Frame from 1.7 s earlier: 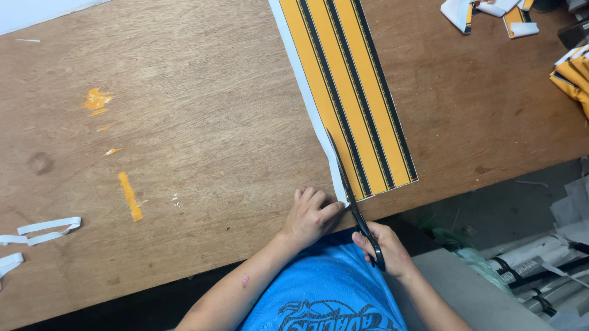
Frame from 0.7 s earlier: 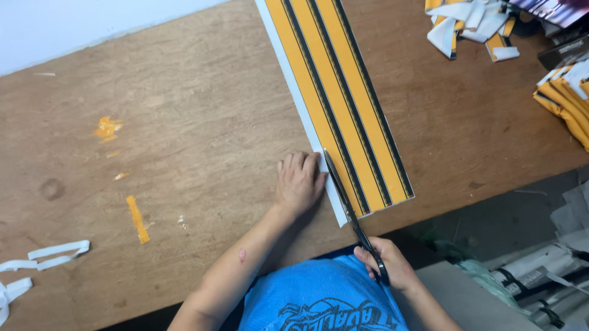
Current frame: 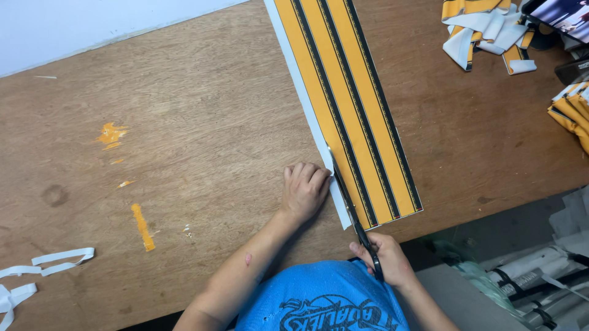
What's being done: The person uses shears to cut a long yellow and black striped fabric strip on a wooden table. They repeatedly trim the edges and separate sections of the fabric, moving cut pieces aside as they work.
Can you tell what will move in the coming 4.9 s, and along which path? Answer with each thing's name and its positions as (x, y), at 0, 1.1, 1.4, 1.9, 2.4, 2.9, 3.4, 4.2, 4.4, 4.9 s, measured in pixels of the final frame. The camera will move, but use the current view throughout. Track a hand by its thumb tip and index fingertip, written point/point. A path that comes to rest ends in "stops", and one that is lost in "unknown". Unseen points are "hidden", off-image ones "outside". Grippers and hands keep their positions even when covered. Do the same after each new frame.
large black-handled shears: (355, 219) (345, 190) (342, 177) (339, 166) (336, 157) (330, 139) (326, 123) (320, 95) (316, 80) (315, 76)
long white fabric edge strip: (309, 115) (305, 106) (305, 101) (306, 99) (302, 89) (304, 87) (304, 85) (304, 82) (304, 81) (303, 77)
left hand: (331, 179)/(327, 173) (329, 179)/(326, 173) (329, 181)/(325, 175) (329, 180)/(325, 173) (309, 106)/(306, 98) (307, 102)/(306, 96) stops
right hand: (351, 245)/(366, 258) (343, 221)/(350, 229) (340, 203)/(349, 216) (334, 195)/(346, 206) (334, 186)/(344, 201) (325, 164)/(335, 180) (323, 149)/(332, 166) (315, 117)/(329, 137) (312, 100)/(324, 121) (310, 98)/(322, 117)

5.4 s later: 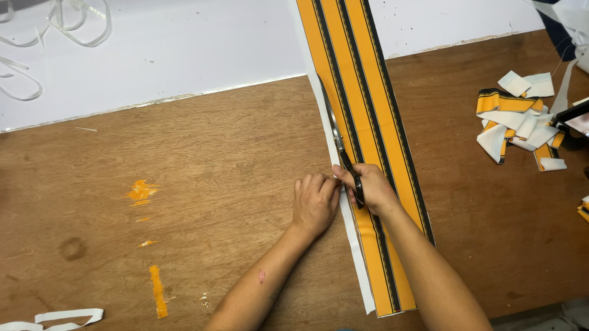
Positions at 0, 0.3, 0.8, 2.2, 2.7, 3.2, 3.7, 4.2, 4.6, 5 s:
large black-handled shears: (341, 149) (340, 145) (338, 133) (330, 100) (326, 94) (322, 73) (315, 56) (315, 51) (311, 43) (323, 66)
long white fabric edge strip: (336, 165) (335, 163) (334, 163) (335, 160) (333, 154) (332, 150) (330, 147) (331, 149) (331, 151) (325, 158)
left hand: (339, 186)/(336, 183) (339, 186)/(337, 183) (339, 184)/(337, 179) (338, 181)/(336, 179) (334, 182)/(332, 179) (333, 179)/(332, 175) (333, 178)/(331, 173) (332, 180)/(330, 177) (333, 184)/(331, 181) (327, 195)/(324, 192)
right hand: (332, 169)/(344, 186) (334, 164)/(346, 184) (333, 150)/(346, 171) (322, 112)/(336, 136) (319, 108)/(333, 131) (312, 89)/(328, 107) (308, 65)/(322, 92) (305, 66)/(321, 90) (302, 52)/(319, 78) (318, 82)/(329, 104)

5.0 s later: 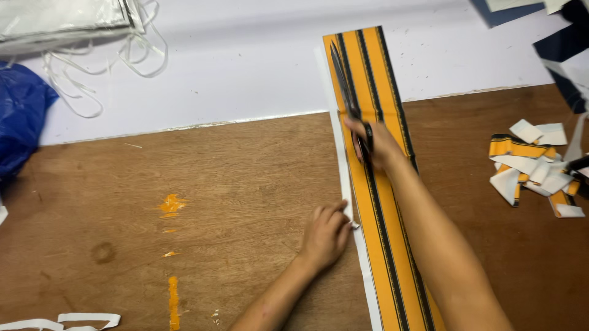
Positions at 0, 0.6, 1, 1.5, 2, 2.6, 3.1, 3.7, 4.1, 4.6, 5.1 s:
large black-handled shears: (352, 109) (489, 300) outside outside outside outside outside outside outside outside outside
long white fabric edge strip: (347, 191) (104, 313) outside stops
left hand: (350, 224)/(347, 221) outside (245, 317)/(240, 315) outside outside stops
right hand: (348, 122)/(355, 141) (468, 313)/(459, 328) outside outside outside outside outside outside outside outside outside

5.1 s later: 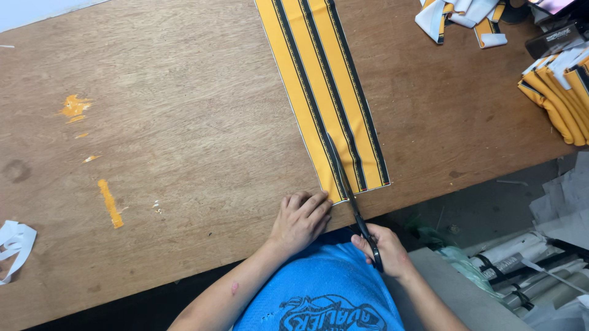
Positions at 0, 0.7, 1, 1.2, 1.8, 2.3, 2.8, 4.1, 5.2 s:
large black-handled shears: (354, 205) (349, 189) (347, 183) (345, 183) (340, 170) (340, 166) (333, 145) (325, 119) (313, 71)
left hand: (327, 217)/(330, 200) (327, 216)/(330, 198) (328, 214)/(330, 197) (328, 215)/(330, 198) (321, 159)/(302, 119) stops
right hand: (351, 236)/(363, 246) (347, 218)/(357, 231) (343, 211)/(354, 225) (341, 212)/(355, 225) (339, 197)/(347, 210) (338, 197)/(348, 209) (332, 172)/(339, 185) (322, 144)/(330, 160) (310, 94)/(319, 115)

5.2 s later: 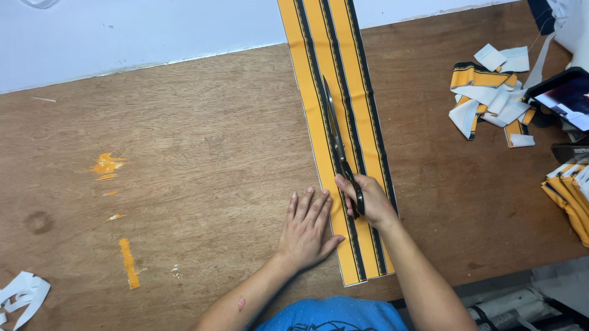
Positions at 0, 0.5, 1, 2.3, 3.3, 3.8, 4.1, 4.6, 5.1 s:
large black-handled shears: (341, 154) (340, 149) (336, 130) (392, 272) (383, 257) (362, 253) (358, 242) (355, 234) (355, 231)
yellow and black striped fabric: (342, 140) (342, 140) (342, 140) (350, 168) (358, 182) stops
left hand: (342, 238)/(327, 196) (341, 237)/(328, 197) (342, 239)/(327, 198) outside/(348, 319) (350, 275)/(347, 244) (327, 174)/(316, 134) (329, 179)/(318, 135) stops
right hand: (337, 177)/(344, 195) (333, 174)/(341, 190) (330, 150)/(341, 170) (384, 307)/(388, 308) (379, 292)/(386, 296) (362, 287)/(372, 295) (358, 275)/(362, 283) (354, 263)/(355, 272) (352, 262)/(356, 271)

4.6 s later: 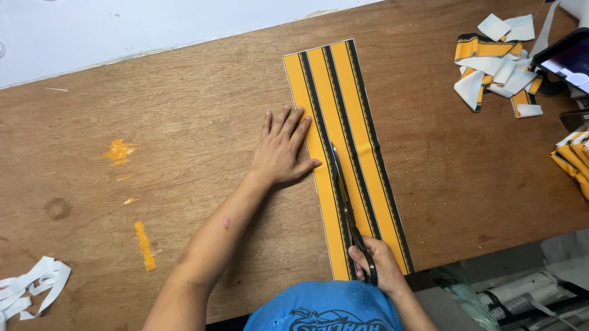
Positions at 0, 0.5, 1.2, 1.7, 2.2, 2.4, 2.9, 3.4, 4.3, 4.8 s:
large black-handled shears: (350, 217) (349, 214) (347, 196) (344, 174) (340, 172) (339, 171) (339, 164) (335, 149) (331, 131) (329, 122)
right hand: (349, 246)/(351, 256) (348, 245)/(352, 254) (342, 224)/(351, 237) (341, 201)/(346, 214) (334, 198)/(340, 212) (333, 198)/(341, 212) (335, 190)/(341, 206) (328, 177)/(337, 191) (325, 156)/(332, 171) (322, 148)/(332, 163)

